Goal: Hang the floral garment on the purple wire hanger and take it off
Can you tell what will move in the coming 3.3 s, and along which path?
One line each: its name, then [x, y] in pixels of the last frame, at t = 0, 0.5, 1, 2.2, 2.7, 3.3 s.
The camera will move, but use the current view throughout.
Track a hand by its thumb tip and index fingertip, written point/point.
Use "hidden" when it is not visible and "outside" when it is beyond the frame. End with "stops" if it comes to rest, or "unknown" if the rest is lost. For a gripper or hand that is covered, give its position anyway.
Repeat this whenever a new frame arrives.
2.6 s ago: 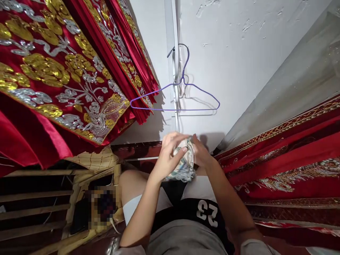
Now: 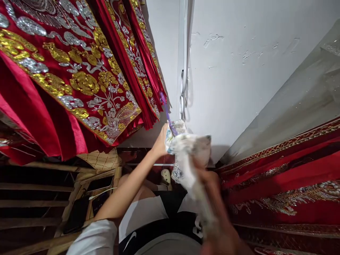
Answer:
white and blue floral garment: [187, 157] [164, 128] [161, 145] [183, 140] [175, 137] [183, 154]
purple wire hanger: [169, 119] [173, 114] [179, 107] stops

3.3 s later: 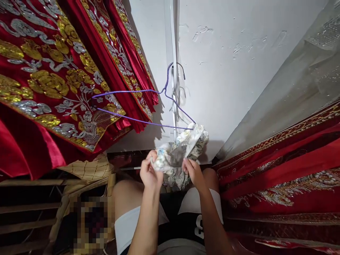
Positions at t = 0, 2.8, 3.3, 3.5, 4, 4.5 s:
white and blue floral garment: [179, 156] [179, 140] [136, 197] [119, 204] [168, 135] [166, 143]
purple wire hanger: [157, 105] [169, 98] [124, 159] [133, 160] [180, 93] [176, 107]
left hand: [154, 158]/[155, 165] [131, 119]/[130, 113] [133, 120]/[146, 136] [163, 135]/[165, 143] [157, 159]/[156, 151] [173, 173]/[168, 162]
right hand: [184, 159]/[182, 171] [235, 103]/[216, 101] [177, 159]/[171, 132] [177, 160]/[174, 138] [201, 125]/[208, 108] [178, 164]/[180, 171]

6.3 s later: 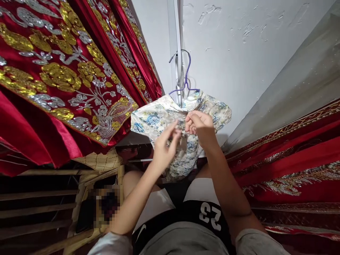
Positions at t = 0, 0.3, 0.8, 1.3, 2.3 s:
white and blue floral garment: [182, 131] [179, 133] [180, 140] [187, 162] [180, 145]
left hand: [180, 137]/[182, 126] [163, 101]/[164, 103] [140, 141]/[143, 145] [193, 177]/[199, 171] [143, 137]/[141, 142]
right hand: [186, 112]/[186, 121] [182, 124]/[185, 132] [187, 163]/[190, 172] [192, 146]/[185, 159] [210, 124]/[208, 126]

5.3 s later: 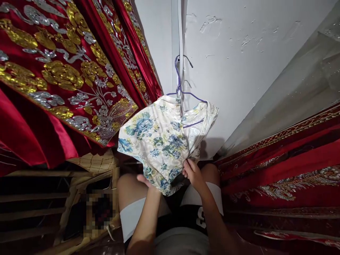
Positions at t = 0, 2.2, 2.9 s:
white and blue floral garment: [166, 142] [180, 151] [183, 167]
left hand: [168, 167]/[169, 160] [155, 147]/[157, 151] unknown
right hand: [182, 161]/[184, 167] [184, 160]/[185, 169] [187, 159]/[183, 157]

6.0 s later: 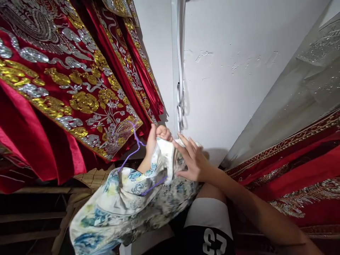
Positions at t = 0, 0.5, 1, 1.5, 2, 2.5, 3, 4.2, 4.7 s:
white and blue floral garment: [138, 195] [176, 144] [169, 150] [170, 144] [185, 140] [180, 144] [173, 142] [175, 165] [181, 159]
purple wire hanger: [141, 157] [200, 105] [180, 120] stops
left hand: [154, 121]/[162, 137] [146, 142]/[158, 139] [169, 167]/[164, 160] [163, 171]/[153, 167] [185, 172]/[188, 175] [181, 138]/[180, 131] [127, 137]/[130, 136] [160, 168]/[148, 177] [151, 148]/[150, 153]
right hand: [177, 170]/[172, 143] [210, 134]/[219, 108] [186, 173]/[184, 171] [186, 173]/[186, 181] [192, 143]/[191, 148] [184, 128]/[183, 136] [183, 165]/[184, 174] [188, 137]/[180, 126] [212, 146]/[210, 146]

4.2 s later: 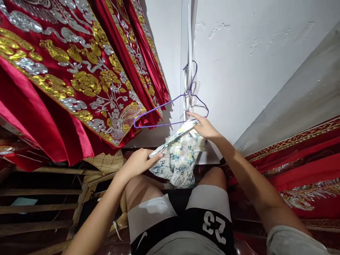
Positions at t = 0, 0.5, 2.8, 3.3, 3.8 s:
white and blue floral garment: [180, 154] [186, 149] hidden [170, 138] [175, 139]
purple wire hanger: [178, 106] [178, 106] hidden hidden [188, 106]
left hand: [165, 156]/[153, 165] [156, 136]/[155, 141] unknown
right hand: [194, 127]/[186, 116] [219, 137]/[217, 136] unknown

